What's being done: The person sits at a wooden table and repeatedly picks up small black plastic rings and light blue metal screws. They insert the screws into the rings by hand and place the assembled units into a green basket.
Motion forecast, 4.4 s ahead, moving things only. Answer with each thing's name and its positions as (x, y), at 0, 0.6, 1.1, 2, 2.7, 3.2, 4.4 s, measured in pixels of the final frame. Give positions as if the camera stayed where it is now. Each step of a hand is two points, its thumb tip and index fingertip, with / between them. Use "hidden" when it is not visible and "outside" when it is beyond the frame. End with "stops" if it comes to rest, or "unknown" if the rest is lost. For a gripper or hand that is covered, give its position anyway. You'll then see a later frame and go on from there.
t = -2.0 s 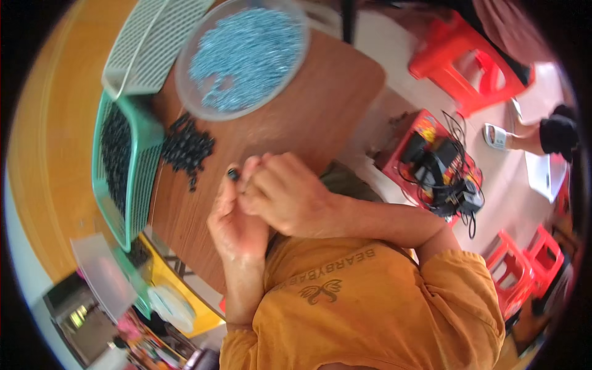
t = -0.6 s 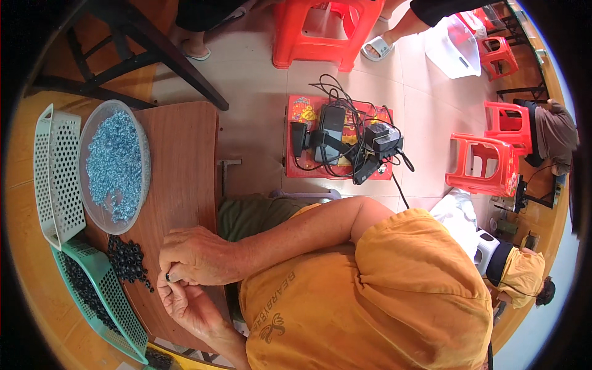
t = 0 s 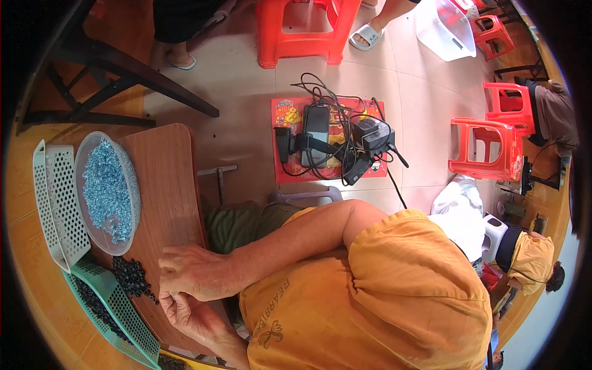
round black plastic bead: hidden hidden hidden (175, 276) (172, 295) (174, 304) (182, 310)
small black plastic insert: hidden hidden hidden (173, 271) (172, 290) (172, 297) (182, 307)
left hand: (171, 294)/(167, 283) (166, 287)/(160, 272) (168, 285)/(161, 270) (176, 281)/(171, 270) (176, 298)/(168, 291) (176, 308)/(169, 300) (185, 312)/(177, 306)
right hand: (179, 295)/(181, 288) (177, 284)/(172, 281) (177, 284)/(177, 276) (177, 269)/(172, 266) (173, 289)/(167, 285) (174, 295)/(167, 293) (181, 306)/(179, 301)

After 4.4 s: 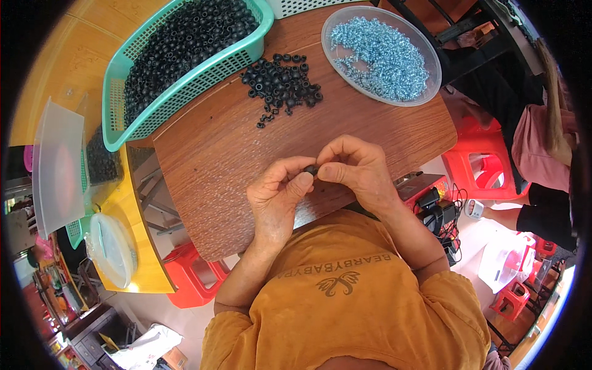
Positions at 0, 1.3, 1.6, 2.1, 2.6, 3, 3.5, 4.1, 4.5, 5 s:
round black plastic bead: hidden hidden hidden hidden hidden hidden (248, 120) (306, 149) (312, 160) (314, 164)
left hand: (313, 176)/(309, 161) (310, 179)/(310, 169) (298, 165)/(279, 141) (270, 151)/(267, 140) (251, 103)/(250, 89) (254, 104)/(251, 98) (247, 121)/(239, 106) (302, 152)/(298, 144) (312, 164)/(311, 151) (313, 165)/(312, 155)
right hand: (321, 170)/(322, 164) (313, 176)/(305, 169) (305, 172)/(295, 156) (340, 10)/(336, 15) outside outside (314, 44)/(309, 34) (317, 150)/(318, 144) (368, 87)/(365, 79) (361, 61)/(354, 57)

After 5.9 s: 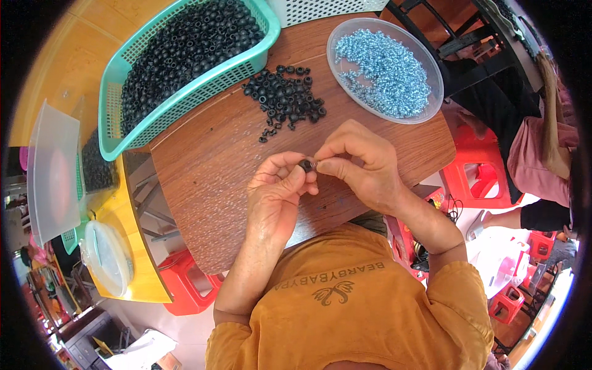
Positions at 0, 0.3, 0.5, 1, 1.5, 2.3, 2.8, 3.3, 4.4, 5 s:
round black plastic bead: (304, 166) (305, 170) (301, 174) (284, 189) (262, 187) (288, 176) (295, 177) (301, 179) (303, 178) (297, 169)
small light blue metal spring: (314, 165) (311, 168) (303, 174) (286, 188) (263, 187) hidden hidden hidden hidden hidden
small black plastic insert: hidden hidden hidden hidden hidden (294, 177) (300, 177) (307, 179) hidden hidden
left hand: (298, 168)/(298, 157) (301, 173)/(299, 162) (301, 180)/(297, 167) (280, 193)/(276, 184) (255, 190)/(253, 182) (284, 179)/(281, 169) (292, 180)/(289, 168) (299, 184)/(292, 173) (305, 186)/(297, 180) (295, 173)/(288, 164)
right hand: (325, 166)/(327, 159) (316, 173)/(322, 164) (314, 176)/(319, 166) (289, 160)/(290, 154) (276, 160)/(277, 154) (301, 182)/(298, 170) (308, 181)/(303, 173) (311, 181)/(310, 174) (308, 182)/(305, 177) (307, 170)/(303, 161)

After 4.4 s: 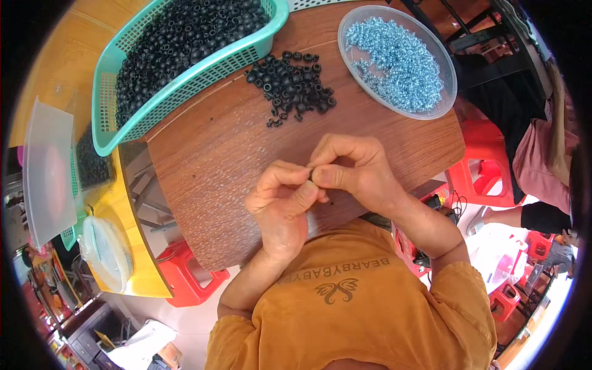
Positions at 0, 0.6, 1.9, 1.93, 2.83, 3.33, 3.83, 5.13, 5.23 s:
round black plastic bead: (311, 173) (305, 162) (311, 167) (310, 167) (306, 161) stops
left hand: (313, 181)/(305, 175) (303, 167)/(296, 157) (306, 171)/(303, 164) (307, 171)/(303, 165) (303, 164)/(298, 155) (306, 167)/(304, 159) (297, 162)/(299, 156) (294, 165)/(289, 161) (294, 166)/(289, 161)
right hand: (317, 177)/(313, 172) (316, 164)/(311, 155) (320, 168)/(320, 164) (320, 168)/(319, 163) (316, 160)/(315, 159) (320, 166)/(325, 163) (319, 164)/(318, 158) (307, 176)/(312, 150) (306, 177)/(310, 149)

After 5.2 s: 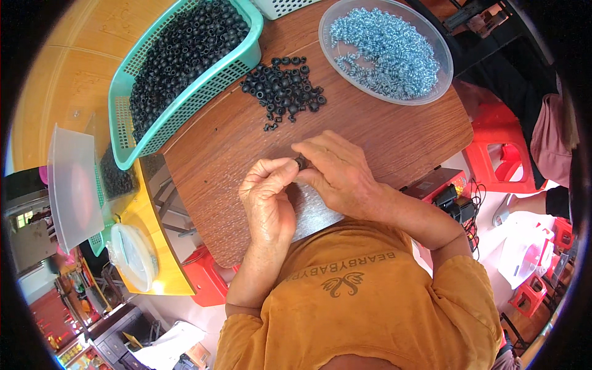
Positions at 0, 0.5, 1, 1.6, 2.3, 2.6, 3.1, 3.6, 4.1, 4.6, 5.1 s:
round black plastic bead: (301, 163) (303, 169) (307, 166) (311, 163) outside hidden hidden hidden hidden hidden hidden
round black plastic bead: hidden hidden hidden hidden hidden hidden (256, 114) (250, 111) (244, 107) (262, 147) (271, 161)
left hand: (289, 167)/(284, 163) (293, 170)/(285, 168) (294, 164)/(289, 162) (277, 167)/(278, 158) (253, 108)/(251, 94) (262, 105)/(258, 95) (250, 118)/(250, 105) (259, 116)/(257, 109) (241, 104)/(246, 102) (255, 143)/(254, 128) (271, 167)/(262, 150)
right hand: (302, 176)/(301, 150) (306, 178)/(313, 168) (306, 173)/(310, 166) (311, 170)/(318, 160) outside outside (336, 43)/(333, 34) (332, 95)/(331, 87) (318, 121)/(315, 114) (281, 154)/(278, 135) (286, 167)/(281, 153)

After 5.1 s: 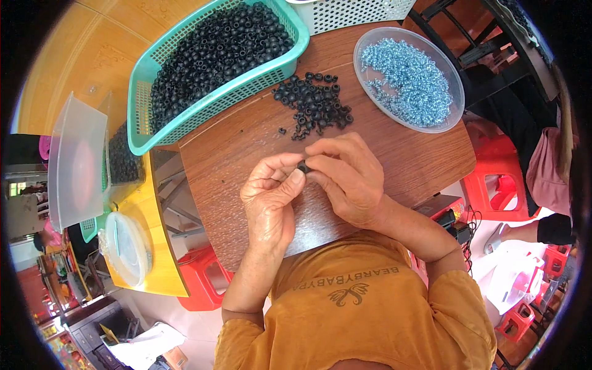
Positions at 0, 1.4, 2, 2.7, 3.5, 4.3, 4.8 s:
round black plastic bead: (302, 167) (303, 184) (320, 173) (321, 169) (290, 172) (300, 168) (314, 169)
small light blue metal spring: hidden hidden hidden (328, 168) (292, 172) hidden hidden
small black plastic insert: (282, 130) (282, 130) (282, 130) (282, 130) (282, 130) (305, 165) hidden
left hand: (301, 173)/(293, 156) (300, 182)/(298, 175) (318, 174)/(317, 164) (318, 173)/(317, 161) (287, 176)/(286, 165) (296, 172)/(295, 162) (311, 172)/(308, 162)
right hand: (315, 176)/(316, 161) (390, 82)/(384, 79) (390, 101)/(393, 98) (339, 172)/(342, 165) (316, 155)/(307, 144) (312, 171)/(311, 160) (329, 170)/(324, 162)

